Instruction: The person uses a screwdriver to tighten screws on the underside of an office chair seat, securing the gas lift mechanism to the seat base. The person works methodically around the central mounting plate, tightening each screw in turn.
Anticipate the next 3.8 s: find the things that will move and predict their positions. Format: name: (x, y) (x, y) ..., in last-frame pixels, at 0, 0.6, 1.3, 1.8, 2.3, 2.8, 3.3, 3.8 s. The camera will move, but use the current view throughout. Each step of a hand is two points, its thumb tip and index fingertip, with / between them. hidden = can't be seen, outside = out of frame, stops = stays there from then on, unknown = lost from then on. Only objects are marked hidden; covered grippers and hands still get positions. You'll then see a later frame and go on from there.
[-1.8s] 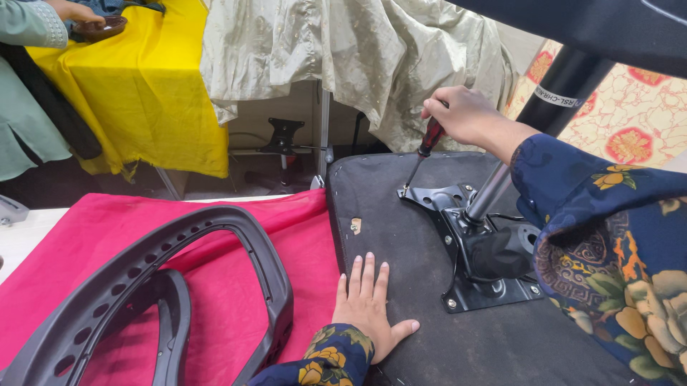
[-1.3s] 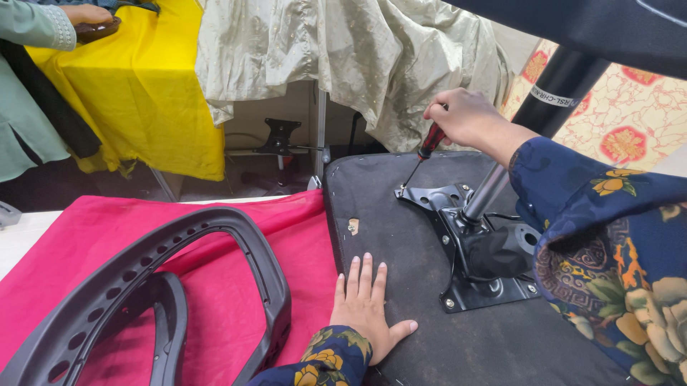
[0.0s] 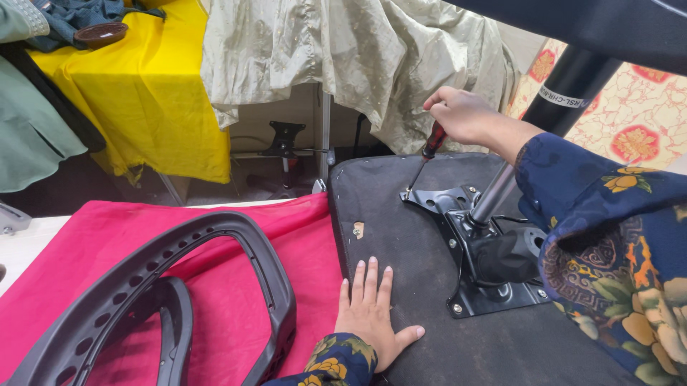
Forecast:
right hand: (435, 105)/(425, 106) (435, 113)/(431, 112) (437, 113)/(440, 117) (436, 120)/(439, 111) (431, 117)/(432, 118) (430, 128)/(430, 113) (433, 117)/(433, 108) (433, 118)/(431, 108)

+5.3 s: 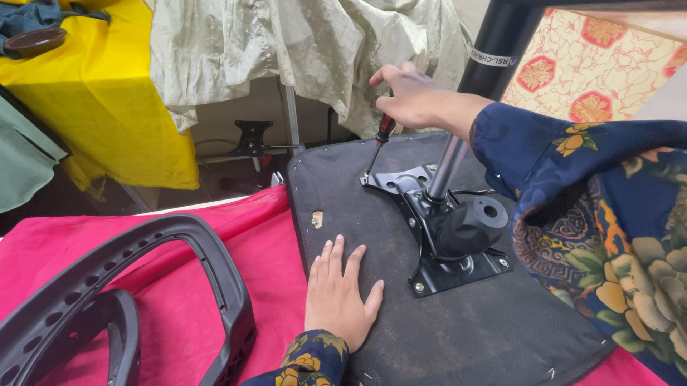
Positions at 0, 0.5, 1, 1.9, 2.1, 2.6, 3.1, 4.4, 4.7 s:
right hand: (382, 101)/(374, 79) (381, 101)/(378, 90) (381, 101)/(382, 92) (385, 99)/(390, 95) (386, 100)/(382, 90) (386, 98)/(383, 93) (384, 97)/(387, 95) (388, 101)/(383, 90) (382, 102)/(389, 104)

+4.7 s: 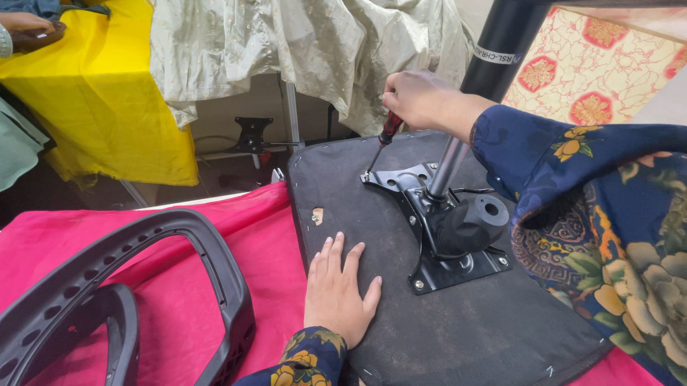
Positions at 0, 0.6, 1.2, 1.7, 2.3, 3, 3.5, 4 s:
right hand: (383, 99)/(389, 101) (386, 105)/(390, 106) (386, 101)/(389, 95) (388, 109)/(392, 107) (386, 117)/(389, 101) (388, 114)/(387, 95) (389, 106)/(389, 87) (392, 108)/(389, 92)

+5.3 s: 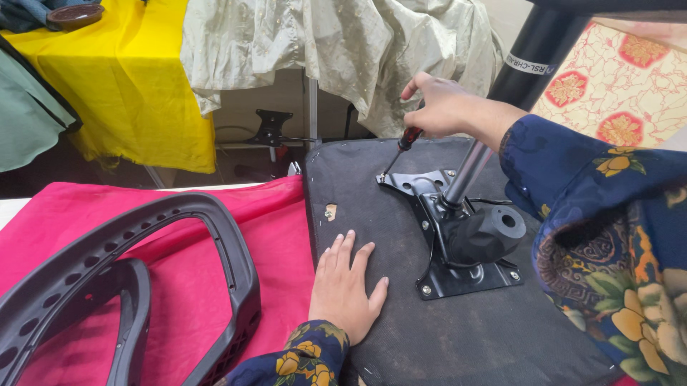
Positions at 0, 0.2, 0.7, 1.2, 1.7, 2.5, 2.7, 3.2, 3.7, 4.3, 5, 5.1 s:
right hand: (408, 119)/(412, 100) (408, 117)/(409, 97) (405, 120)/(406, 100) (403, 122)/(403, 105) (403, 125)/(406, 100) (405, 110)/(411, 101) (408, 107)/(408, 91) (408, 110)/(405, 94) (409, 112)/(410, 96) (410, 112)/(409, 98) (404, 108)/(405, 90) (404, 107)/(402, 87)

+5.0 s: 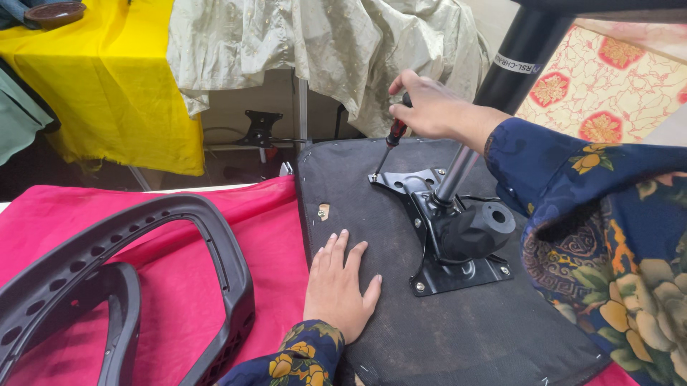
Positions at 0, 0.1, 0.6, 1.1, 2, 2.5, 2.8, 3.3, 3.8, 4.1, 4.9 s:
right hand: (395, 108)/(396, 91) (395, 107)/(393, 88) (395, 107)/(392, 91) (399, 111)/(394, 95) (401, 110)/(400, 94) (402, 119)/(398, 92) (397, 113)/(405, 94) (400, 113)/(405, 105) (394, 110)/(401, 106) (400, 113)/(397, 97) (398, 115)/(402, 109)

